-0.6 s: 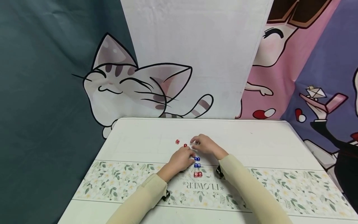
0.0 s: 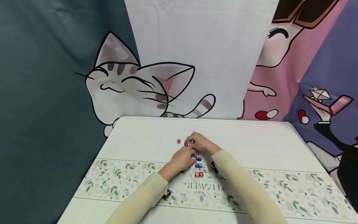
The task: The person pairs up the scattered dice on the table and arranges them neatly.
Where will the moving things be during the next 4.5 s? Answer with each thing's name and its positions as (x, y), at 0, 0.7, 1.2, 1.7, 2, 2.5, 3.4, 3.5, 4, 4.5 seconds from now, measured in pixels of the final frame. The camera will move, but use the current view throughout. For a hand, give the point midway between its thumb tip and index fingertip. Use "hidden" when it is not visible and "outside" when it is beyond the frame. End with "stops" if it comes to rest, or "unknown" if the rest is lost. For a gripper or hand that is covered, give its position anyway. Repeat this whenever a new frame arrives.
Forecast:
red die: (186, 145) (190, 145) (197, 148) (201, 151) stops
red die: (179, 141) (179, 141) (179, 141) (179, 141) (179, 141) (179, 141) (179, 142) (180, 143) (186, 147) (189, 149)
left hand: (196, 161) (196, 161) (195, 161) (193, 159) (191, 155) (180, 143) (178, 143) (179, 144) (184, 149) (188, 151)
right hand: (187, 146) (190, 146) (197, 149) (201, 153) stops

